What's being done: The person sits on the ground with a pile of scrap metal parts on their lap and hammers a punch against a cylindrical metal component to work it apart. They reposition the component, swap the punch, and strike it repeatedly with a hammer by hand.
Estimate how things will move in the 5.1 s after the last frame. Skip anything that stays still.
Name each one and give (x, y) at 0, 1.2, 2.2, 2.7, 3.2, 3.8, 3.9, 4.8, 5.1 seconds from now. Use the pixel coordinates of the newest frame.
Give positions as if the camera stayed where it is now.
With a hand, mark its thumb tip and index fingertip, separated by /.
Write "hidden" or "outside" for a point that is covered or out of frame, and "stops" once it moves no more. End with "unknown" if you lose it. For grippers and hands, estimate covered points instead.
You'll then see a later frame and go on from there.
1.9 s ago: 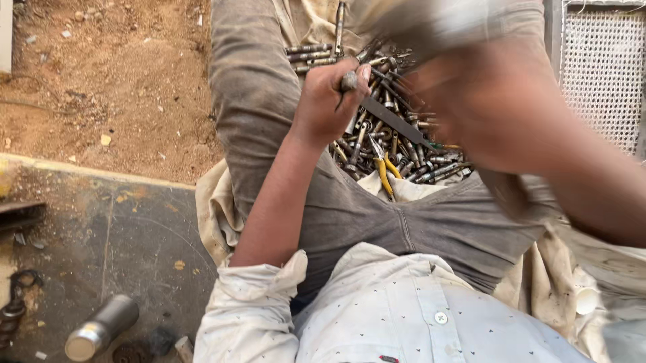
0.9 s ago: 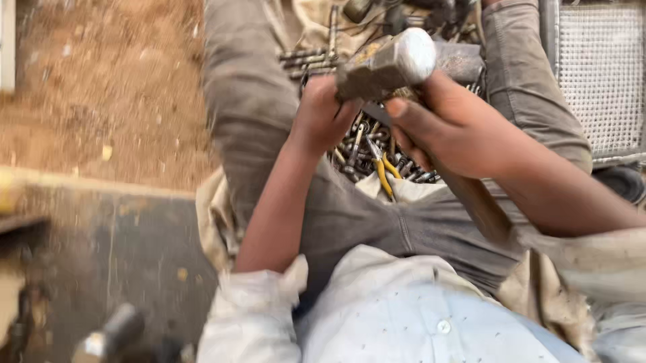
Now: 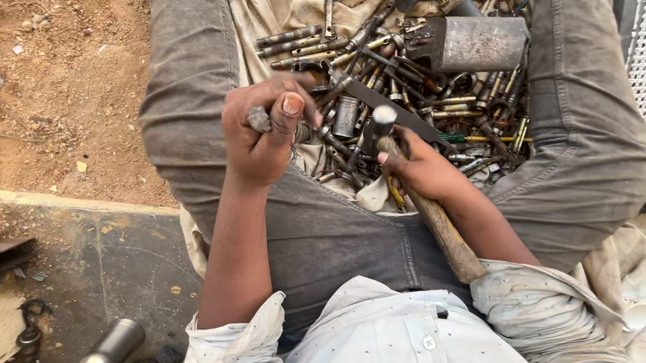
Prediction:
hammer with wooden handle: (416, 187) (427, 196) (427, 196) (427, 196) (413, 190) (459, 250) (480, 245) (503, 232) (405, 187)
steel punch: (262, 120) (267, 149) (312, 127) (300, 138) (300, 147) hidden hidden (289, 134) (247, 127)
hollow steel tube: hidden hidden (331, 172) (335, 170) hidden hidden hidden hidden (307, 163)
left hand: (290, 104)/(307, 120) (284, 141)/(296, 166) (345, 133)/(327, 141) (329, 132)/(321, 143) (327, 132)/(315, 151) (349, 147)/(345, 132) (347, 145)/(343, 133) (313, 122)/(307, 144) (256, 112)/(270, 140)
right hand: (379, 159)/(386, 129) (333, 197)/(337, 135) (313, 178)/(312, 146) (317, 177)/(313, 128) (378, 160)/(390, 113) (394, 241)/(415, 178) (414, 234)/(430, 173) (459, 207)/(471, 131) (394, 161)/(400, 117)

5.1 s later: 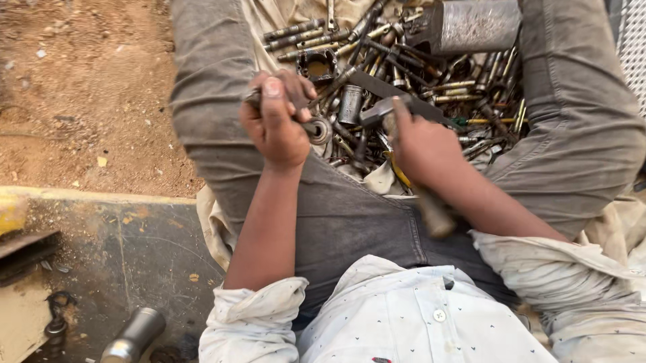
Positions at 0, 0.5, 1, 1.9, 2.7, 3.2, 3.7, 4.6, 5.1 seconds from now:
hammer with wooden handle: (409, 161) (397, 154) stops
steel punch: (264, 99) (244, 81) (254, 79) (328, 97) (264, 86) (253, 63) (255, 59) (268, 65) (257, 86)
hollow steel tube: (318, 130) (340, 103) (452, 7) (372, 108) (361, 74) (368, 32) (384, 9) (401, 92) (458, 87)
left hand: (272, 84)/(285, 111) (210, 41)/(234, 71) (210, 40)/(238, 66) (347, 113)/(360, 83) (244, 44)/(284, 64) (258, 37)/(277, 51) (263, 34)/(275, 54) (281, 45)/(282, 61) (240, 52)/(257, 64)
right hand: (397, 138)/(401, 96) (325, 133)/(324, 103) (494, 36)/(478, 9) (415, 57)/(385, 61) (325, 57)/(320, 51) (324, 63)/(330, 48) (326, 58)/(339, 37) (398, 81)/(382, 82) (473, 99)/(442, 82)

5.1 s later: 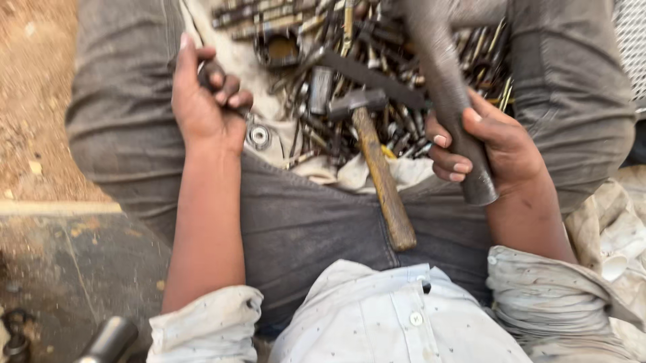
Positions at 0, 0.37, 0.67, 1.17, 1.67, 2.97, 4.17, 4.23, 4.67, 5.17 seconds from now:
hammer with wooden handle: (376, 161) (376, 161) (376, 161) (376, 161) (376, 161) (376, 161) (409, 147) (398, 136) (291, 181) (266, 216)
steel punch: (212, 81) (220, 81) (276, 76) (206, 74) (213, 68) (245, 72) (232, 62) stops
hollow steel tube: (452, 101) (469, 64) (436, 77) (239, 76) (244, 78) (273, 78) (260, 65) (263, 64) (253, 63) (258, 66)
metal shaft with bearing on its end: hidden hidden hidden hidden hidden (285, 82) (265, 56) (267, 55) (258, 56) (266, 58)
left hand: (185, 40)/(209, 54) (204, 36)/(221, 57) (315, 83)/(303, 66) (262, 70)/(223, 54) (280, 73)/(245, 52) (289, 79)/(263, 60) (283, 73)/(257, 52) stops
right hand: (467, 107)/(432, 82) (448, 68)/(460, 46) (410, 98)/(428, 83) (380, 49)/(369, 42) (378, 61)/(373, 52) (343, 71)/(337, 59) (371, 125)/(360, 67) (382, 124)/(363, 64) (251, 94)/(263, 51) (276, 106)/(270, 55)

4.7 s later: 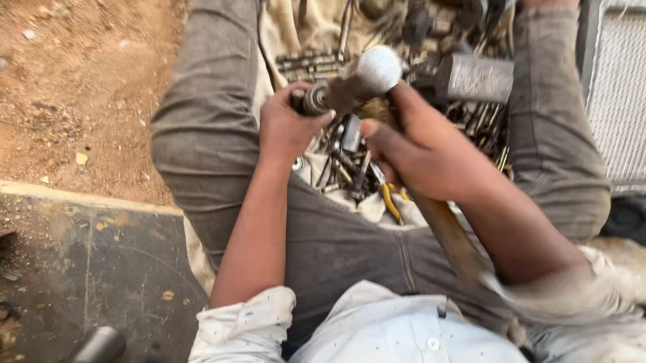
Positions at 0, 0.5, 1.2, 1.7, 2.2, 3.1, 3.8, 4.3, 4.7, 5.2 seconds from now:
hammer with wooden handle: (416, 166) (429, 171) (405, 178) (416, 170) (416, 170) (403, 180) (469, 130) (473, 130) (464, 115) (468, 127)
steel punch: (299, 99) (302, 100) (297, 100) (298, 101) (251, 75) (319, 74) (341, 70) hidden hidden hidden
left hand: (335, 114)/(322, 92) (338, 116)/(323, 93) (336, 115)/(322, 97) (345, 119)/(326, 98) (299, 90)/(285, 85) (351, 53)/(343, 78) (369, 57)/(358, 64) (366, 61)/(357, 71) (372, 56)/(366, 65) (373, 57)/(357, 68)
right hand: (355, 116)/(360, 90) (382, 124)/(373, 92) (375, 147)/(396, 106) (335, 147)/(346, 93) (304, 121)/(310, 96) (365, 153)/(377, 102) (481, 135)/(476, 51) (447, 106)/(432, 41) (406, 94)/(406, 37) (438, 93)/(430, 51)

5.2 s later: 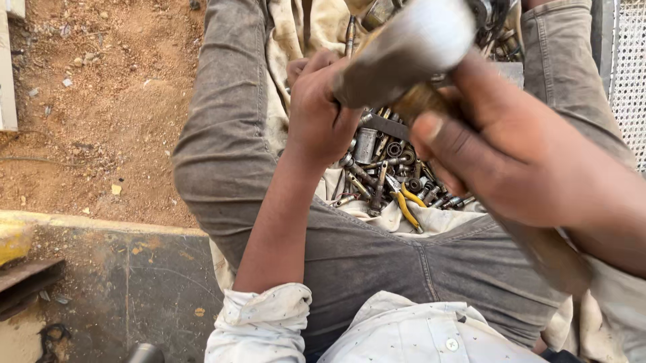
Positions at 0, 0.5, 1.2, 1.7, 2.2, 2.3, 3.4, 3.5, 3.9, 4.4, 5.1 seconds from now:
hammer with wooden handle: (469, 156) (477, 156) (542, 167) (560, 181) (572, 189) outside outside outside outside (504, 216) (459, 232)
steel punch: hidden hidden (366, 100) (371, 103) (373, 103) (362, 98) (354, 94) (357, 93) (365, 98) (343, 96) (281, 90)
left hand: (376, 84)/(362, 93) (377, 80)/(368, 98) (386, 87)/(369, 107) (389, 85)/(384, 109) (390, 89)/(381, 111) (378, 90)/(369, 98) (369, 87)/(364, 87) (371, 84)/(361, 104) (379, 96)/(366, 106) (369, 93)/(354, 112) (312, 81)/(325, 98)
right hand: (439, 122)/(429, 79) (448, 132)/(434, 78) (534, 117)/(499, 69) (534, 130)/(499, 88) (544, 130)/(500, 92) outside/(611, 74) outside/(645, 41) (548, 128)/(529, 61) outside/(587, 105) (486, 171)/(484, 127) (434, 197)/(440, 172)

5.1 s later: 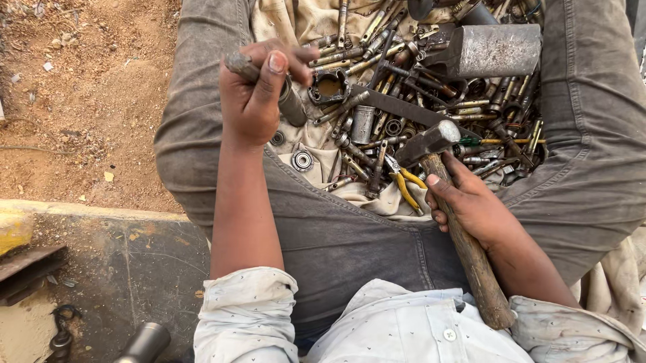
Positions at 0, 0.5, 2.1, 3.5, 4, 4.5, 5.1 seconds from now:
hammer with wooden handle: (454, 217) (446, 208) (417, 198) stops
steel punch: (247, 71) (205, 77) (236, 33) hidden hidden hidden hidden
hollow steel tube: (289, 101) (296, 87) hidden (314, 85) (320, 91) (263, 92) (334, 70)
metal shaft with bearing on its end: hidden (288, 58) hidden (293, 94) (297, 76) (294, 68) (313, 74)
left hand: (278, 60)/(301, 77) (206, 59)/(254, 77) (250, 7)/(260, 38) (298, 70)/(309, 93) (300, 56)/(309, 84) (298, 29)/(313, 62) (283, 50)/(326, 79)
right hand: (429, 180)/(439, 151) (416, 179)/(428, 150) unknown

